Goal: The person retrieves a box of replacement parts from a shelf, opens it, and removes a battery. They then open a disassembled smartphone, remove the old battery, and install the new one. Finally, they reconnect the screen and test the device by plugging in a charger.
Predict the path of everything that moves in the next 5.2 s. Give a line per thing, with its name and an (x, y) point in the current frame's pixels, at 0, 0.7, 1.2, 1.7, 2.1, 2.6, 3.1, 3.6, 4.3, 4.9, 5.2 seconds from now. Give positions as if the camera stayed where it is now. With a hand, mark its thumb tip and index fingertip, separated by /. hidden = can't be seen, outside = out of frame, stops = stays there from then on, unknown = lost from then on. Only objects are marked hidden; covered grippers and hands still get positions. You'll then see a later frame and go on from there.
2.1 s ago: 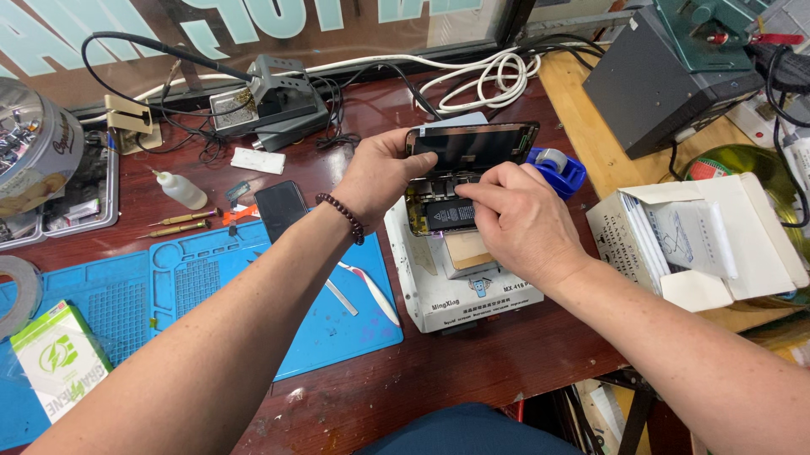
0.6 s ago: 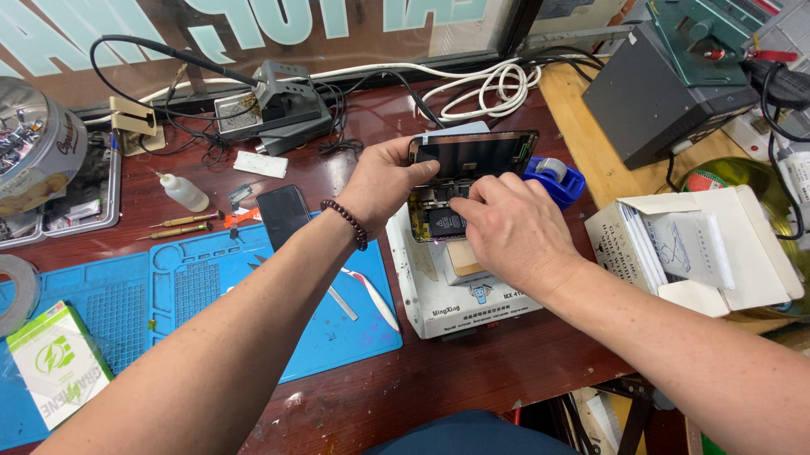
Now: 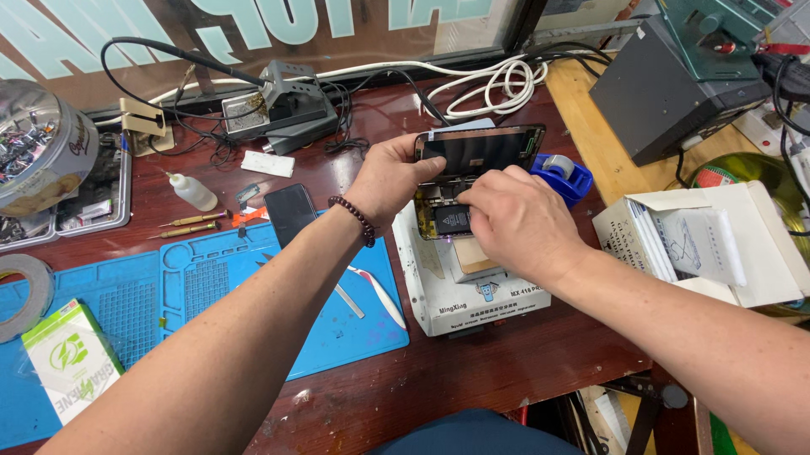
black phone screen assembly: (481, 149) (481, 153) (479, 150) (479, 150) (479, 152) (473, 149) (453, 130) (461, 126) (476, 145) (491, 153) (520, 155)
black L-shaped phone battery: (453, 219) (453, 219) (453, 219) (453, 219) (453, 219) (453, 219) (453, 219) (453, 219) (453, 219) (453, 219) (477, 223)
left hand: (442, 162)/(446, 159) (442, 163)/(447, 162) (440, 164)/(443, 162) (439, 162)/(443, 161) (440, 165)/(444, 164) (437, 162)/(441, 159) (420, 146)/(425, 140) (424, 142)/(428, 138) (429, 148)/(435, 142) (401, 156)/(404, 160) (419, 221)/(423, 228)
right hand: (474, 209)/(466, 201) (480, 214)/(464, 201) (479, 218)/(462, 201) (476, 218)/(461, 202) (473, 217)/(461, 209) (473, 205)/(465, 195) (502, 162)/(496, 168) (498, 159)/(498, 161) (511, 157)/(505, 145) (509, 167)/(502, 163) (542, 164)/(534, 161)

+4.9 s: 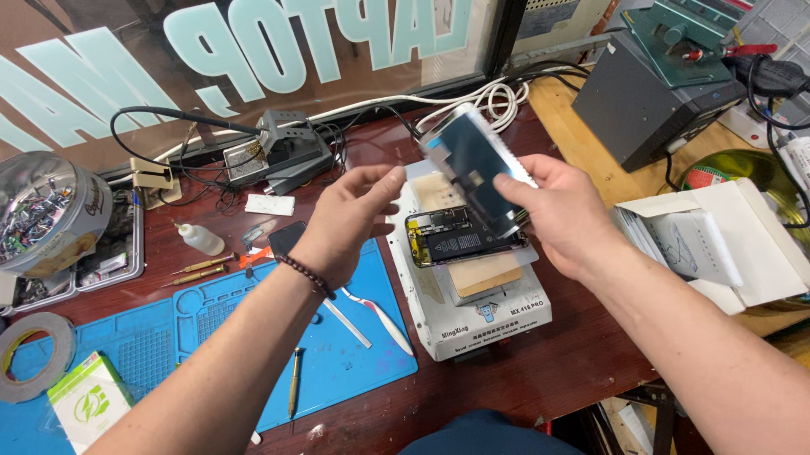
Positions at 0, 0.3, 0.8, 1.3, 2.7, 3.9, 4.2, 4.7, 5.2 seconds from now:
black phone screen assembly: (478, 169) (509, 168) (525, 175) (483, 167) (479, 179) stops
opened smartphone body: (466, 234) (466, 231) (476, 210) (468, 225) stops
black L-shaped phone battery: (471, 241) (472, 237) (483, 218) (475, 231) (456, 240) stops
left hand: (394, 180)/(398, 183) (418, 240)/(422, 246) (459, 216)/(452, 213) (421, 240)/(425, 237) (437, 191)/(441, 187) stops
right hand: (497, 181)/(491, 178) (531, 175)/(523, 173) (542, 177)/(537, 176) (508, 169)/(504, 159) (486, 216)/(476, 205) (476, 241)/(462, 224) (473, 239)/(460, 222) (470, 236)/(459, 221) (466, 237)/(460, 229)

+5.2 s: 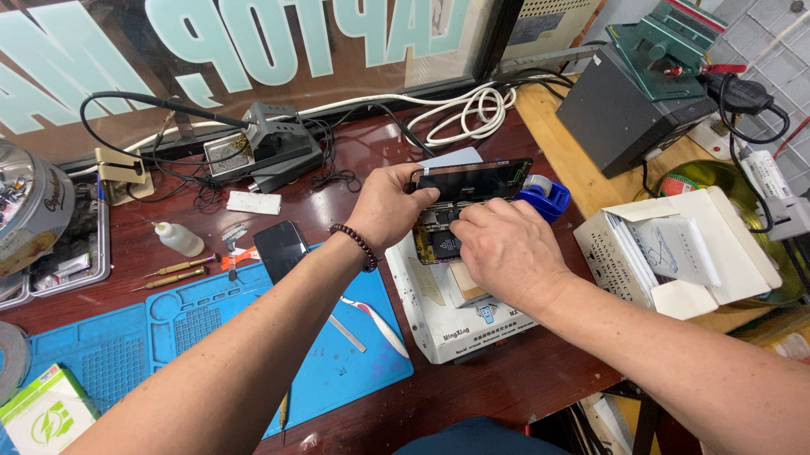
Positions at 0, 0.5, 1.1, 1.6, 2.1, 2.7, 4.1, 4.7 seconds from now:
right hand: (465, 240)/(459, 232) (478, 228)/(465, 216) (474, 238)/(457, 222) (471, 240)/(457, 224) (473, 236)/(461, 221) (481, 236)/(463, 222) (471, 235)/(459, 228) (472, 242)/(458, 226)

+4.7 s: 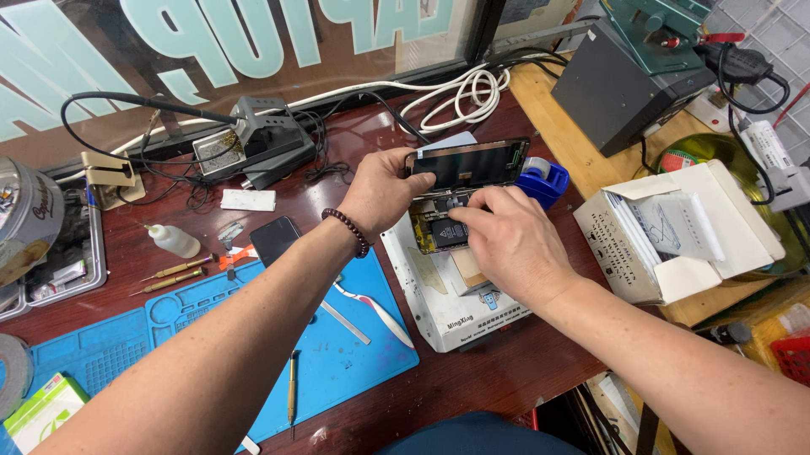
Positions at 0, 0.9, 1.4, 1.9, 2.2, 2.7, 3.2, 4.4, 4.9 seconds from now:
black L-shaped phone battery: (452, 231) (452, 231) (452, 231) (452, 231) (452, 231) (477, 224) (476, 224) (452, 231) (452, 231)
right hand: (471, 228)/(456, 212) (480, 205)/(486, 198) (456, 208)/(461, 204) (455, 214)/(463, 212) (468, 198)/(475, 199) (492, 238)/(488, 197) (502, 237)/(487, 200) (463, 213)/(447, 191) (464, 209)/(452, 189)

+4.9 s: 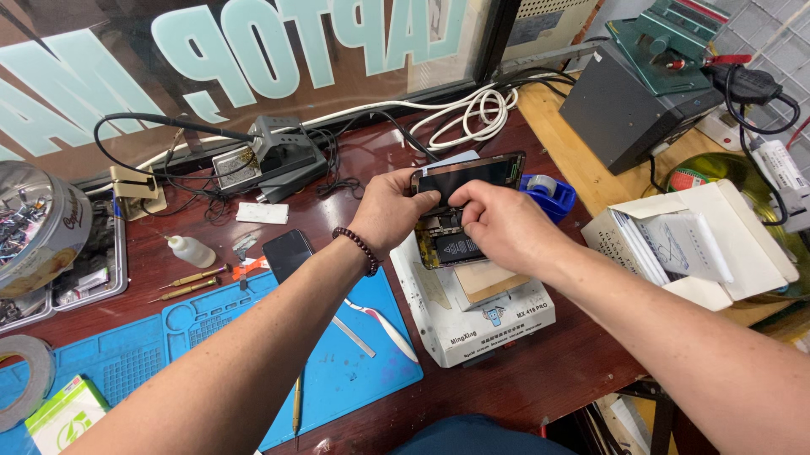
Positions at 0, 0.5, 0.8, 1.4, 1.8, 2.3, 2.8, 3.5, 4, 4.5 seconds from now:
black L-shaped phone battery: (459, 246) (479, 241) (460, 254) (445, 257) (452, 244) (507, 198) (583, 288) (525, 330) stops
right hand: (470, 226)/(459, 206) (496, 258)/(489, 215) (458, 275)/(439, 248) (454, 279)/(435, 254) (455, 268)/(439, 247) (491, 213)/(488, 195) (586, 233)/(586, 236) (532, 219)/(531, 212) (469, 231)/(472, 230) (473, 247)/(467, 233)

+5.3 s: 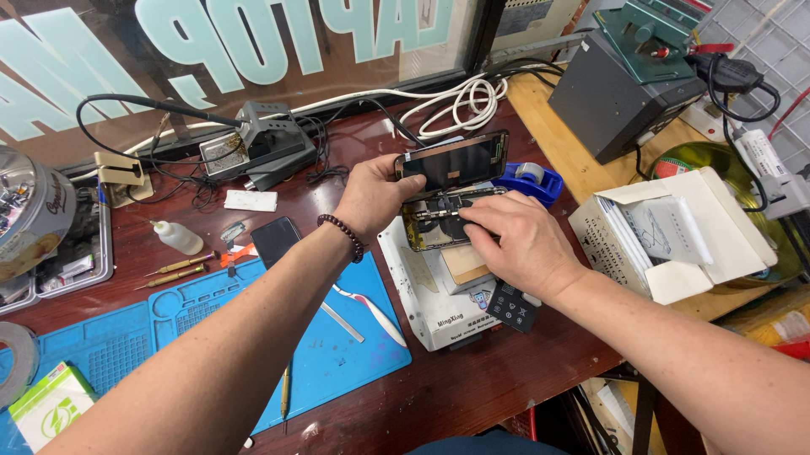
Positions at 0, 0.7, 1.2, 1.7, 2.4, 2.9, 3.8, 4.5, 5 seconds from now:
right hand: (470, 231)/(464, 211) (464, 242)/(460, 214) (459, 240)/(458, 217) (467, 234)/(460, 213) (464, 245)/(458, 216) (460, 237)/(458, 219) (464, 239)/(456, 213) (458, 221)/(462, 215) (457, 220)/(462, 214)

